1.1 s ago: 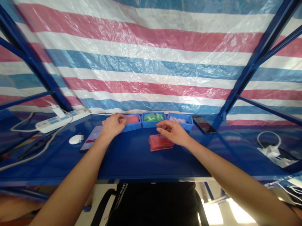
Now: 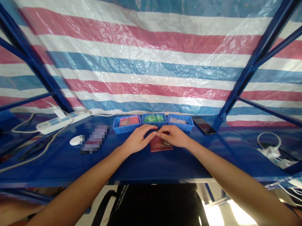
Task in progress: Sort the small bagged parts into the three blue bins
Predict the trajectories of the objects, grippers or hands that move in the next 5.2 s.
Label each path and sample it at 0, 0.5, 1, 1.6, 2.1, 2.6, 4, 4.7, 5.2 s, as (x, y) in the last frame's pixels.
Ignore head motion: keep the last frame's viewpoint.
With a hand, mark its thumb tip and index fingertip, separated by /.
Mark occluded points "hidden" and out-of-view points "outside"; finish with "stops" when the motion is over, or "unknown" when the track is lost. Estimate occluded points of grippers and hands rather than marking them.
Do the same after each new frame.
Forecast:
pink bag of small parts: (160, 141) (158, 137) (158, 136) (156, 130) (160, 125) (155, 128) (156, 126) (160, 125) (156, 126)
left hand: (156, 134)/(159, 129) (153, 131)/(158, 131) (156, 133)/(155, 123) (156, 131)/(154, 120) (154, 128)/(154, 123) (154, 128)/(155, 128) (154, 127)/(155, 126) (157, 131)/(156, 126) (154, 127)/(154, 124)
right hand: (158, 135)/(157, 137) (160, 126)/(158, 129) (160, 130)/(159, 127) (160, 129)/(160, 128) (162, 124)/(165, 125) (160, 127)/(161, 122) (162, 123)/(165, 120) (161, 127)/(162, 125) (163, 124)/(165, 119)

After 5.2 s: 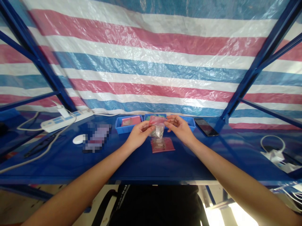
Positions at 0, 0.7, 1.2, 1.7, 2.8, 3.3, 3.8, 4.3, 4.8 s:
pink bag of small parts: (158, 127) (159, 126) (159, 129) (161, 128) (160, 131) (136, 112) (134, 119) (132, 121) (132, 121)
left hand: (156, 128)/(156, 125) (160, 135)/(161, 129) (157, 130)/(158, 126) (159, 131)/(160, 128) (156, 129)/(156, 128) (135, 114)/(133, 111) (131, 120)/(131, 120) (142, 122)/(144, 120) (157, 137)/(163, 135)
right hand: (165, 124)/(167, 120) (161, 128)/(162, 126) (163, 127)/(164, 121) (160, 130)/(161, 127) (161, 131)/(162, 125) (164, 124)/(164, 122) (163, 125)/(163, 122) (163, 156)/(160, 146) (163, 144)/(160, 145)

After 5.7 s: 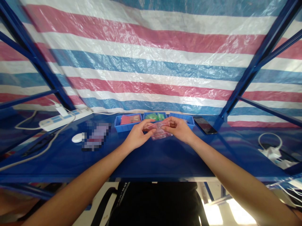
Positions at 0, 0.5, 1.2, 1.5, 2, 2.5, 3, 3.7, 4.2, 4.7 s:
left hand: (156, 130)/(155, 122) (159, 135)/(160, 125) (155, 128)/(156, 127) (155, 127)/(153, 122) (155, 126)/(153, 123) (155, 127)/(151, 121) (157, 130)/(155, 124) (158, 132)/(157, 125) (155, 127)/(154, 128) (156, 129)/(155, 126)
right hand: (162, 129)/(163, 125) (163, 124)/(164, 118) (162, 125)/(162, 123) (162, 125)/(164, 125) (162, 125)/(163, 126) (161, 127)/(163, 128) (162, 127)/(161, 117) (161, 128)/(162, 119) (160, 129)/(161, 123) (161, 128)/(161, 122)

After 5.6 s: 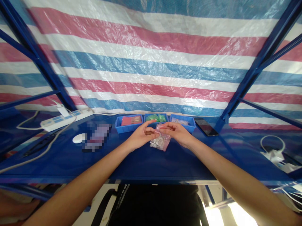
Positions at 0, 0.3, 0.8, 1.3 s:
pink bag of small parts: (160, 139) (161, 130) (133, 116) (133, 119)
left hand: (159, 136)/(157, 122) (157, 130)/(153, 119) (130, 114)/(127, 112) (128, 117)/(129, 116)
right hand: (161, 131)/(161, 129) (165, 125)/(166, 123) (162, 129)/(162, 125) (160, 135)/(159, 129)

